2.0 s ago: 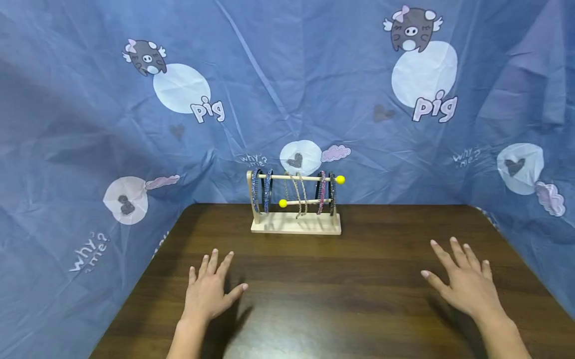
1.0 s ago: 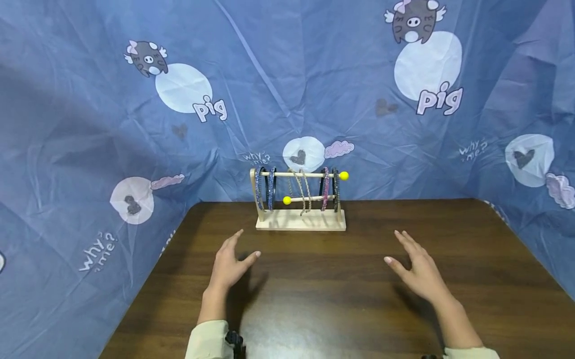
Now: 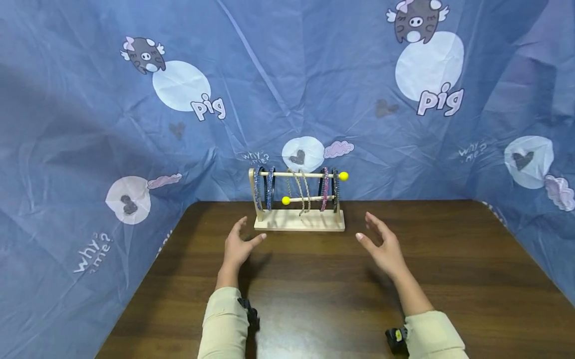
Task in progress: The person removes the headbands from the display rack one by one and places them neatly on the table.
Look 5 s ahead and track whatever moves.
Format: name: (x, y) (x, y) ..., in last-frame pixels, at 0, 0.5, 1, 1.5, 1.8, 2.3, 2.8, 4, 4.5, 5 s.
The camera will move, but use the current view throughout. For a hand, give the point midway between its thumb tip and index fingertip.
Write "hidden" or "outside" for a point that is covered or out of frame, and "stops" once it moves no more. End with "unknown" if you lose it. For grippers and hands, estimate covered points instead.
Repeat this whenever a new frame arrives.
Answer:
black beaded headband: (335, 188) (335, 188) (335, 188) (335, 188) (335, 188) (335, 188) (339, 187) (339, 173) (347, 164) (352, 165)
right hand: (356, 222) (345, 216) (340, 212) (336, 206) (336, 205) (333, 205) (336, 205) (339, 193) (345, 187) (352, 190)

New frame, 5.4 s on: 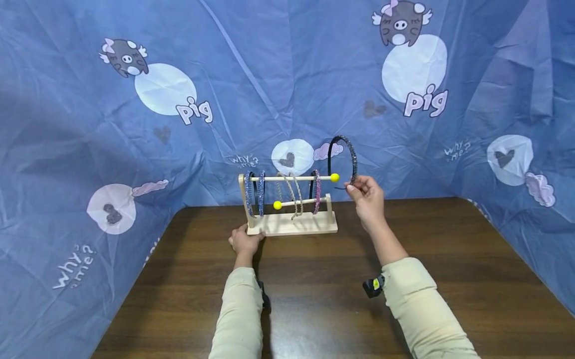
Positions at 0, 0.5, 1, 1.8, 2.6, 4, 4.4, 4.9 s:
black beaded headband: (342, 160) (359, 158) (373, 180) (379, 208) (366, 217) stops
right hand: (344, 183) (355, 182) (362, 196) (362, 220) (349, 230) (335, 210) (324, 204) (316, 204)

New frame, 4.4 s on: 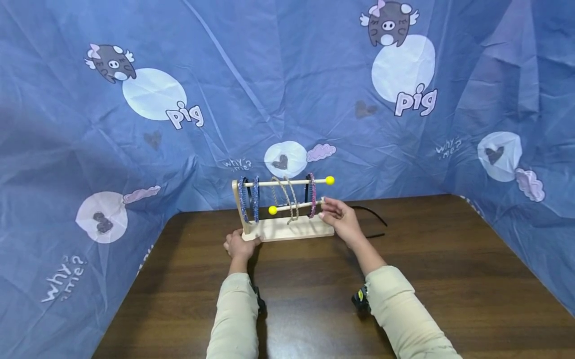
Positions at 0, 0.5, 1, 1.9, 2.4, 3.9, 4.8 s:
pink beaded headband: (313, 193) (313, 193) (314, 189) (321, 181) (324, 181) (341, 165) (367, 167)
right hand: (319, 205) (310, 205) (314, 204) (323, 197) (325, 196) (344, 180) (362, 182)

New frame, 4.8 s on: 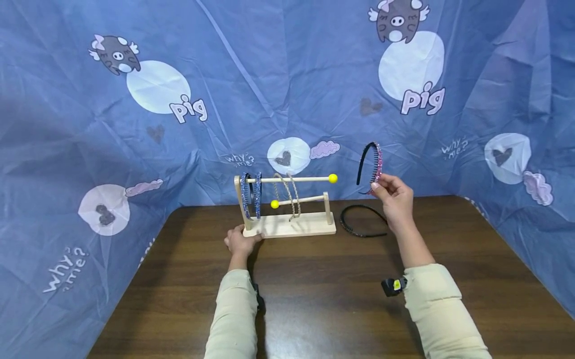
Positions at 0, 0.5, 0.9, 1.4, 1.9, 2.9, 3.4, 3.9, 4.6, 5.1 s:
pink beaded headband: (371, 166) (394, 182) (408, 187) (409, 193) (417, 204) (418, 219) stops
right hand: (366, 181) (382, 190) (392, 197) (396, 206) (403, 215) (398, 227) (396, 224) (381, 213) (348, 207) (331, 207)

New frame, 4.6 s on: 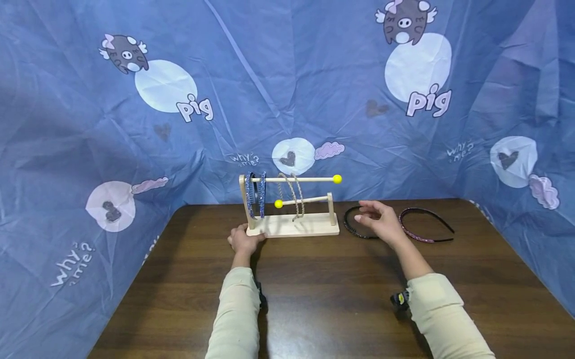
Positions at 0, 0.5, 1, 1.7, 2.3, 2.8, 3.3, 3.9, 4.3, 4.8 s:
thin beige headband: (299, 193) (299, 193) (299, 193) (299, 193) (299, 194) (301, 190) (307, 182) (318, 172) (327, 164) (339, 160)
right hand: (352, 208) (335, 207) (318, 204) (302, 203) (298, 207) (302, 203) (309, 196) (317, 185) (324, 179) (335, 175)

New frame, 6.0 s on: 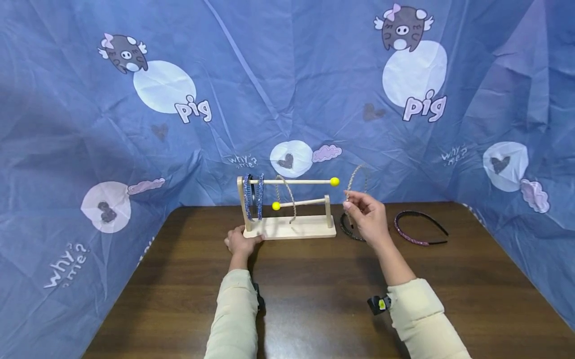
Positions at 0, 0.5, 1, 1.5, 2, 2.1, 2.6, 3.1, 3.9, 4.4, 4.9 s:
thin beige headband: (356, 187) (343, 200) (327, 219) (313, 235) (300, 249) (298, 251) (294, 259) (291, 267) stops
right hand: (340, 197) (331, 217) (320, 238) (308, 252) (296, 264) (294, 266) (289, 271) (287, 281) (285, 279) (289, 255) (295, 228)

